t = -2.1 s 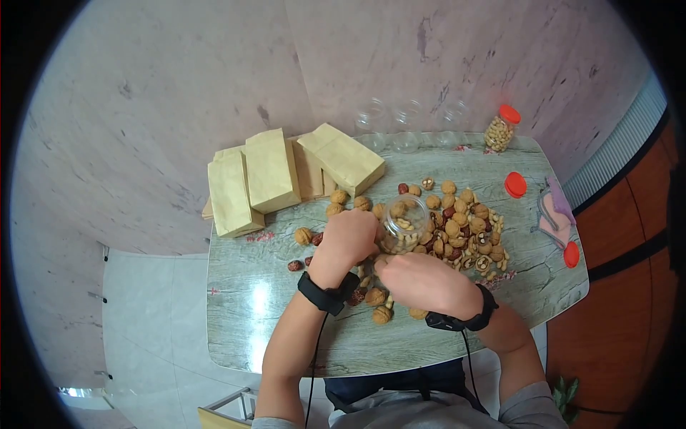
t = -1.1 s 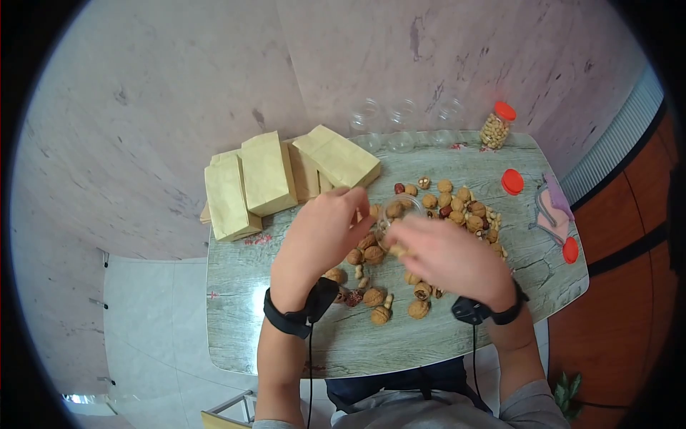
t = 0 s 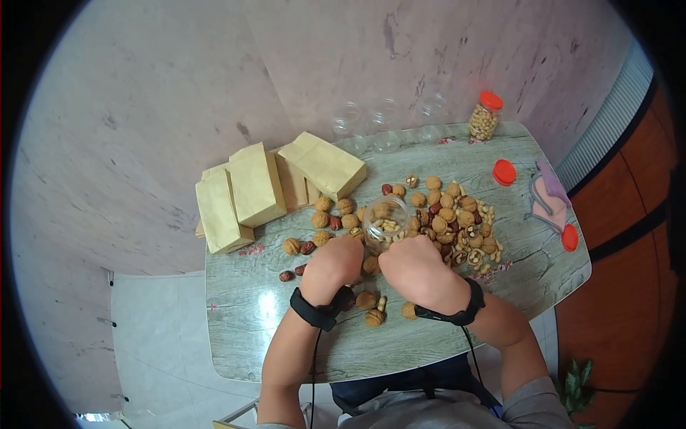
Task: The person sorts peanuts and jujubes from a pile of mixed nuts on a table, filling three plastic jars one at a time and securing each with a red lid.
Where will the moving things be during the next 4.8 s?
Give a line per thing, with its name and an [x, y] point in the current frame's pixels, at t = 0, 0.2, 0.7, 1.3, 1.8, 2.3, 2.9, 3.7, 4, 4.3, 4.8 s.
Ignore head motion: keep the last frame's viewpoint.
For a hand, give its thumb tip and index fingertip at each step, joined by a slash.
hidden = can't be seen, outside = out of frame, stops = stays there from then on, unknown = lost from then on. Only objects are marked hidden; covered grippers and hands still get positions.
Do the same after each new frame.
peanut in shell: [382, 304] [382, 304] [382, 304] [382, 304] [382, 304] [382, 304] [382, 304] [380, 269] [379, 250] hidden hidden
left hand: [350, 271]/[348, 265] [355, 272]/[351, 264] [352, 272]/[350, 265] [355, 267]/[355, 263] [352, 268]/[354, 258] [367, 213]/[369, 200] [366, 217]/[357, 202] [377, 296]/[373, 295] [385, 253]/[382, 238] [392, 246]/[386, 231] [414, 285]/[423, 271]
right hand: [394, 271]/[398, 275] [402, 267]/[406, 272] [402, 266]/[404, 268] [414, 266]/[416, 266] [411, 269]/[411, 263] [417, 269]/[418, 263] [408, 213]/[414, 202] [417, 271]/[412, 261] [428, 262]/[421, 255] [428, 221]/[426, 207] [410, 214]/[407, 196]

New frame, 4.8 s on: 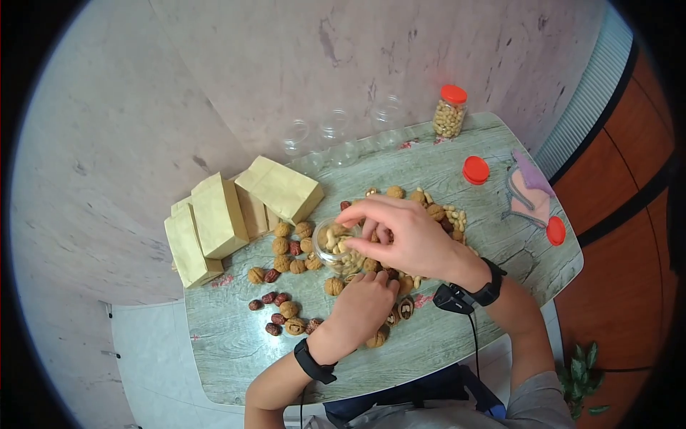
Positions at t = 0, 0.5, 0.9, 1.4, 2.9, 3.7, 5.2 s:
handful of peanuts: hidden hidden hidden hidden [444, 203] [442, 204] [393, 214]
left hand: [381, 305]/[388, 290] [335, 250]/[331, 241] [332, 240]/[325, 228] [379, 276]/[380, 266] [410, 286]/[426, 255] [414, 292]/[425, 268] [335, 245]/[336, 221]
right hand: [352, 243]/[346, 224] [402, 205]/[408, 198] [463, 225]/[440, 192] [457, 227]/[447, 208] [456, 221]/[442, 200] [453, 217]/[442, 199] [389, 225]/[390, 204]

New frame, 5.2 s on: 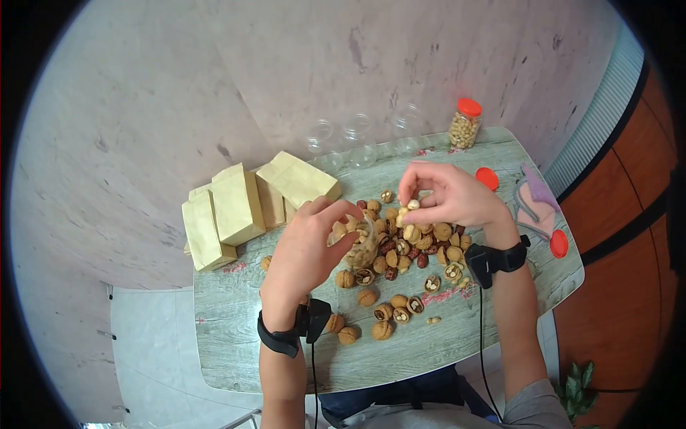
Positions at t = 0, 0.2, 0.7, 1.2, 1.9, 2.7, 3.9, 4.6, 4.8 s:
handful of peanuts: [408, 210] [372, 197] [354, 222] hidden hidden hidden hidden hidden hidden
left hand: [353, 235]/[356, 213] [336, 232]/[332, 210] [314, 224]/[314, 212] [308, 237]/[310, 227] [349, 231]/[350, 213] [397, 281]/[406, 273] [399, 286]/[395, 278] [326, 240]/[313, 218] [327, 244]/[313, 223]
right hand: [405, 220]/[407, 201] [364, 208]/[367, 195] [340, 227]/[343, 216] [396, 236]/[391, 230] [404, 237]/[404, 228] [401, 213]/[407, 198] [458, 295]/[460, 280] [358, 253]/[364, 233] [360, 241]/[369, 221]

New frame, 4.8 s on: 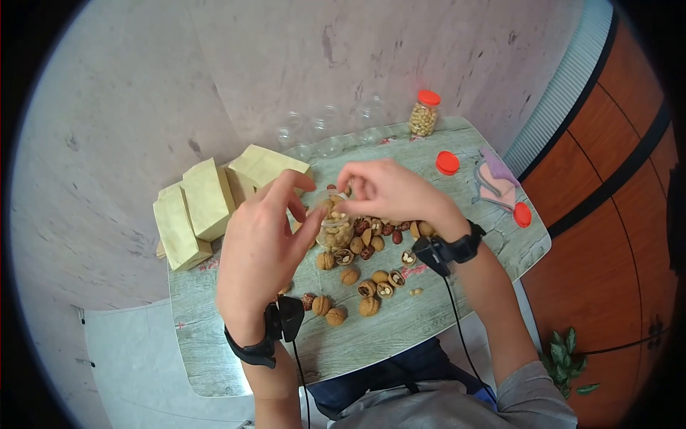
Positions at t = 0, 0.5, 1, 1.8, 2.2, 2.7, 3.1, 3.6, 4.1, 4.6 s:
handful of peanuts: hidden [448, 238] [456, 237] [334, 205] hidden hidden hidden hidden hidden hidden
left hand: [318, 210]/[305, 191] [420, 293]/[421, 278] [401, 274]/[403, 264] [324, 212]/[311, 201] [336, 213]/[326, 203] [391, 230]/[388, 224] [422, 216]/[419, 211] [398, 180]/[398, 171] [398, 186]/[396, 172] [408, 201]/[408, 191]
right hand: [343, 214]/[348, 196] [452, 245]/[453, 221] [452, 248]/[452, 236] [340, 210]/[335, 196] [401, 181]/[404, 168] [407, 189]/[392, 160] [411, 179]/[395, 174] [425, 198]/[406, 187] [424, 208]/[402, 195] [433, 203]/[420, 189]

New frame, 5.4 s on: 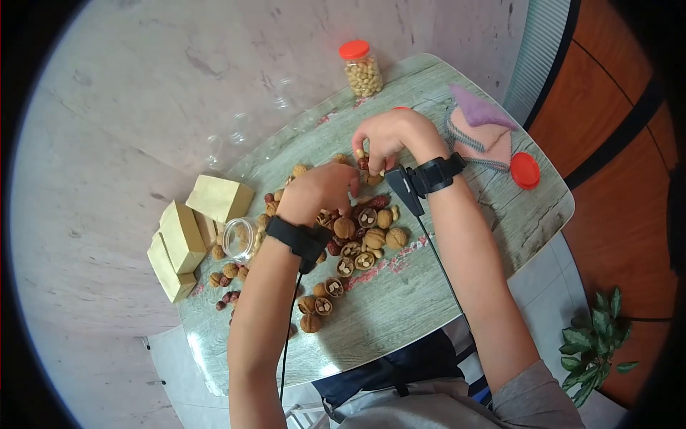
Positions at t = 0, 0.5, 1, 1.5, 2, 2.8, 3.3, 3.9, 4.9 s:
dark red jujube: [363, 163] [367, 152] [363, 148] [241, 211] [229, 252] hidden hidden [208, 232] [214, 305]
handful of peanuts: [359, 153] [366, 142] [362, 136] [254, 196] hidden hidden hidden hidden hidden
left hand: [338, 213]/[351, 194] [350, 205]/[354, 195] [272, 194]/[276, 184] [221, 247]/[216, 231] [208, 248]/[203, 236] [238, 245]/[240, 240] [245, 241]/[240, 243] [202, 239]/[196, 232] [246, 257]/[227, 213]
right hand: [378, 175]/[366, 159] [383, 164]/[373, 150] [371, 159]/[362, 144] [257, 218]/[246, 205] [250, 194]/[241, 186] [316, 188]/[313, 172] [308, 192]/[311, 173] [327, 190]/[325, 176] [285, 210]/[279, 203]

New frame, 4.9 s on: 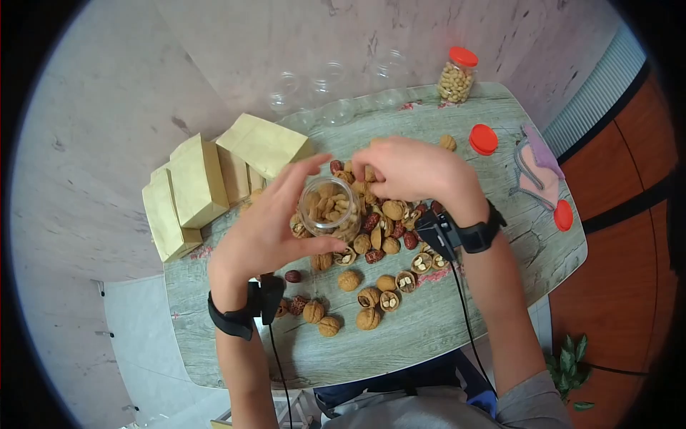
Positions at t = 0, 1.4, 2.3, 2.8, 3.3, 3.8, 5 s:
open clear plastic jar: [329, 210] [301, 211] stops
left hand: [339, 230]/[325, 167] [358, 256]/[373, 234] [373, 253]/[375, 220] [364, 251]/[366, 234] [366, 247]/[373, 236] [372, 255]/[377, 238] [344, 240]/[346, 228]
right hand: [377, 185]/[369, 176] [381, 193]/[383, 181] [396, 189]/[397, 179] [398, 189]/[400, 180] [389, 185]/[392, 175] [390, 189]/[391, 180] [390, 186]/[391, 181]

